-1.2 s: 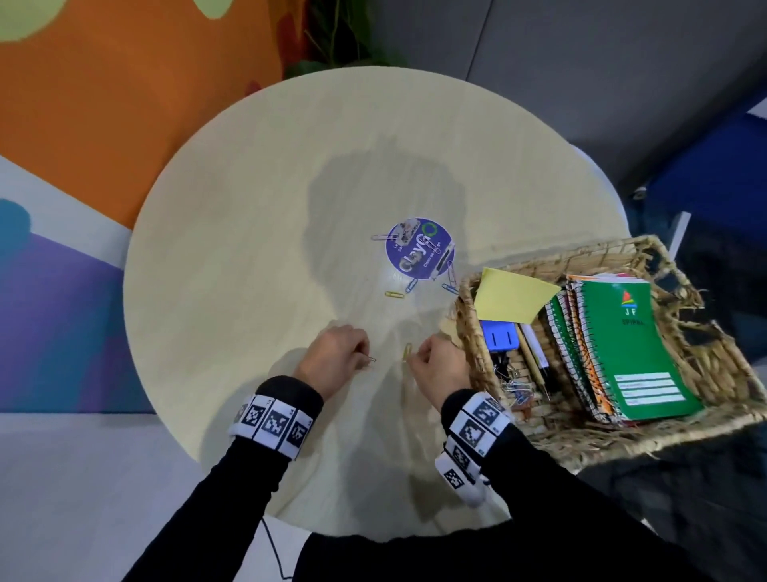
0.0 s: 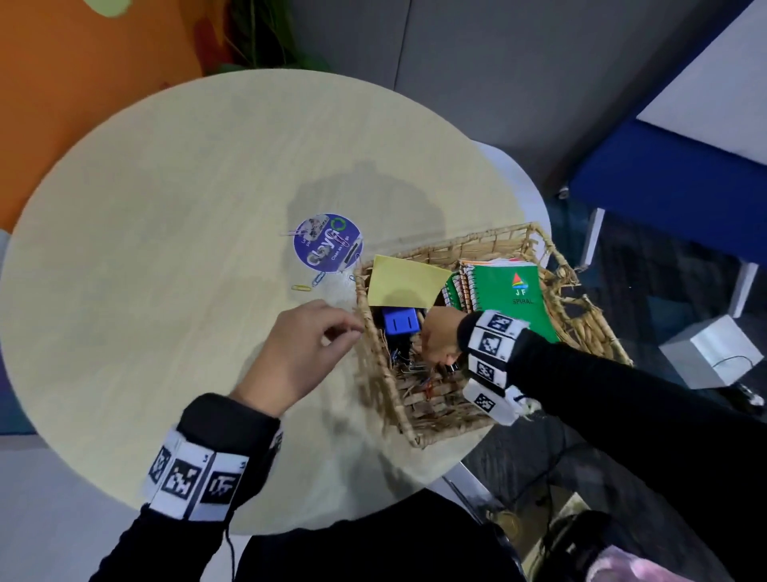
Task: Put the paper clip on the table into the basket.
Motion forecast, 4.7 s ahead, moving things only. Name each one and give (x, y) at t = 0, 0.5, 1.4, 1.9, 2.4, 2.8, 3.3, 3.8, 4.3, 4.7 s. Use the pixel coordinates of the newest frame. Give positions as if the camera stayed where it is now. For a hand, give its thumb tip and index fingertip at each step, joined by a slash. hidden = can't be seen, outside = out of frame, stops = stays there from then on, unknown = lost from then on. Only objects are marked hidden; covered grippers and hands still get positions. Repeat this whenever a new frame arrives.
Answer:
yellow paper clip: (301, 288) (301, 288) (298, 278) (300, 297) (301, 317) (302, 333) hidden hidden hidden hidden
left hand: (354, 334)/(361, 330) (434, 353)/(435, 358) (304, 275)/(300, 272) (296, 286)/(301, 292) (289, 296)/(296, 298) (303, 328)/(306, 325) (377, 332)/(381, 329) (437, 360)/(431, 363) (408, 261)/(405, 269) (325, 276)/(317, 281)
right hand: (426, 353)/(429, 350) (468, 294)/(471, 301) (405, 189)/(399, 192) (297, 219)/(298, 221) (296, 230)/(295, 225) (358, 237)/(338, 237) (421, 360)/(426, 366) (499, 329)/(492, 318) (506, 332)/(502, 323) (421, 205)/(416, 204)

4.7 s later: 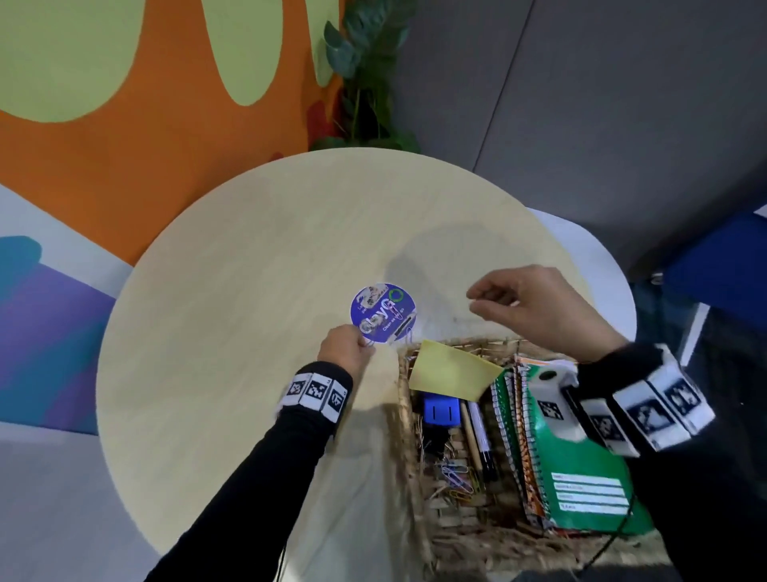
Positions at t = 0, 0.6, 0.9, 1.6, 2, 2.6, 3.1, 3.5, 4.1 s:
blue paper clip: (367, 344) (360, 348) (337, 373) (376, 391) (447, 378) hidden hidden hidden hidden
white paper clip: (392, 311) hidden hidden (406, 275) hidden hidden hidden hidden hidden
left hand: (372, 348)/(364, 351) (357, 345)/(352, 349) (334, 373)/(329, 375) (373, 392)/(368, 397) (447, 382)/(438, 389) (475, 465)/(475, 442) (395, 344)/(396, 344) (398, 346)/(400, 344) (396, 387)/(400, 374)
right hand: (474, 309)/(470, 306) (383, 314)/(394, 297) (386, 316)/(390, 296) (414, 280)/(410, 266) (462, 450)/(475, 447) (564, 463)/(565, 459) (545, 394)/(543, 394) (440, 260)/(432, 264) (406, 333)/(402, 336)

